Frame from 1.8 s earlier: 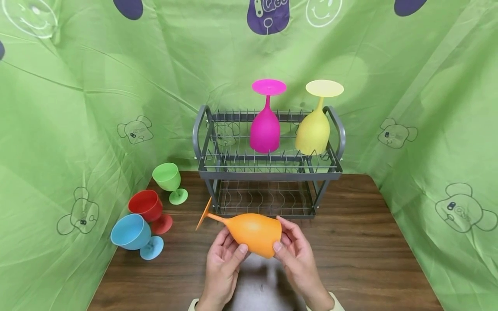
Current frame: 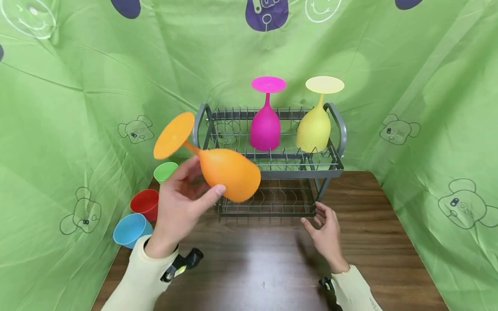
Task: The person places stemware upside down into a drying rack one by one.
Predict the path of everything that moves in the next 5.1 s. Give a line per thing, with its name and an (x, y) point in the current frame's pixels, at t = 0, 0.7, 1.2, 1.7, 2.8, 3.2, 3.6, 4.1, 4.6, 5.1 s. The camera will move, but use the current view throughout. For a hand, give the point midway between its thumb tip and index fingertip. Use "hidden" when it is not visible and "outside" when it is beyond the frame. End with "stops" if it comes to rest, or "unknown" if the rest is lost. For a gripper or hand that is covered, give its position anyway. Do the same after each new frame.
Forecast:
orange plastic wine glass: (228, 172) (229, 118) (232, 124) (232, 126) stops
left hand: (213, 172) (223, 112) (226, 117) (225, 120) (200, 126) (169, 174) (143, 216) (122, 237) (129, 236) (130, 238)
right hand: (309, 212) (316, 205) stops

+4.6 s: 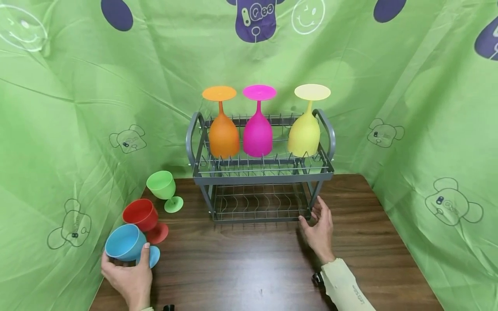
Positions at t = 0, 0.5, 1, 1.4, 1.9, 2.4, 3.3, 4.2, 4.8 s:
blue plastic wine glass: (127, 244) (126, 243) (139, 236) (168, 231) (209, 236) (247, 256) (249, 253) (253, 225) (248, 235)
left hand: (122, 247) (123, 249) (136, 245) (162, 240) (203, 242) (244, 261) (250, 257) (228, 239) (236, 239)
right hand: (309, 209) (309, 208) (309, 208) (304, 211) (285, 226) (259, 252) (260, 255) (271, 231) (265, 238)

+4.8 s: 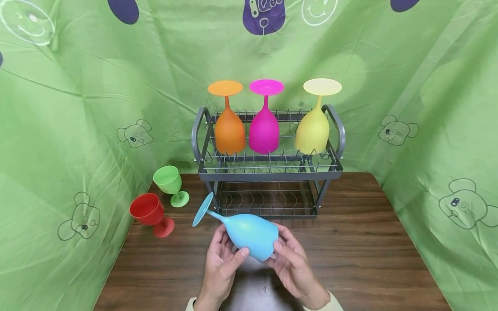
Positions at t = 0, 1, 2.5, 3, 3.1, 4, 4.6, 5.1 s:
blue plastic wine glass: (252, 235) (257, 222) (276, 202) (289, 198) stops
left hand: (240, 237) (246, 226) (274, 199) (287, 195) (288, 195) (289, 198) (289, 198) (279, 207)
right hand: (270, 237) (291, 220) (315, 206) stops

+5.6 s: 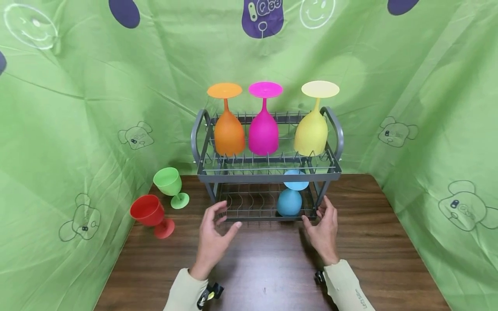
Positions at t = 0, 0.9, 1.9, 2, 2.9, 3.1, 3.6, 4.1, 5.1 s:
red plastic wine glass: (148, 211) (148, 211) (148, 211) (149, 210) (202, 215) (217, 217) (244, 224) (263, 235) (268, 224)
left hand: (233, 214) (141, 218) (146, 213) (147, 213) (197, 220) (211, 222) (241, 228) (260, 237) (246, 234)
right hand: (315, 208) (315, 208) (315, 208) (315, 208) (307, 213) (301, 216) (276, 229) (266, 236) (283, 224)

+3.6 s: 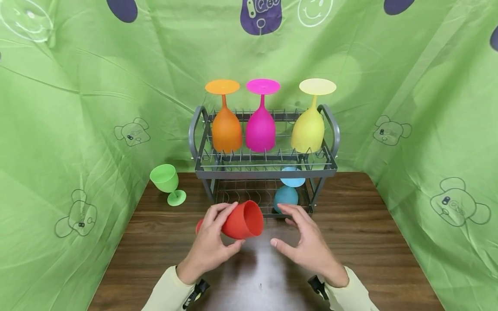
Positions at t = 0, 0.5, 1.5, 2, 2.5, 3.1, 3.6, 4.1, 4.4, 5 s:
red plastic wine glass: (242, 220) (260, 231) (265, 220) (260, 221) (259, 223) (258, 221) (249, 212) (248, 208) (248, 201) (255, 196)
left hand: (238, 225) (257, 233) (244, 230) (238, 226) (247, 219) (247, 218) (237, 212) (245, 206) (248, 197) (256, 192)
right hand: (273, 225) (263, 232) (280, 220) (275, 219) (273, 221) (274, 218) (292, 213) (307, 207) (310, 204) (310, 205)

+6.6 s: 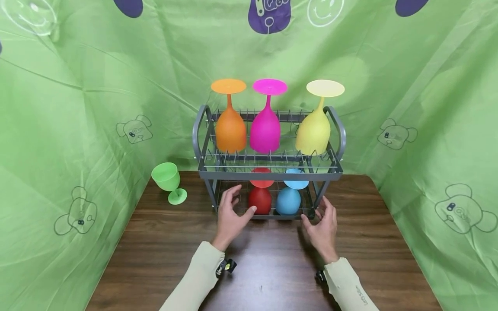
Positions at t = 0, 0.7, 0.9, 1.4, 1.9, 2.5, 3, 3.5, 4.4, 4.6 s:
green plastic wine glass: (167, 176) (167, 176) (167, 176) (167, 176) (166, 176) (166, 176) (166, 179) (178, 191) (241, 229) (254, 237)
left hand: (247, 197) (182, 195) (168, 192) (159, 184) (163, 177) (162, 178) (162, 182) (171, 194) (236, 231) (249, 238)
right hand: (313, 208) (313, 208) (313, 208) (313, 208) (313, 209) (313, 208) (314, 208) (308, 211) (281, 230) (275, 236)

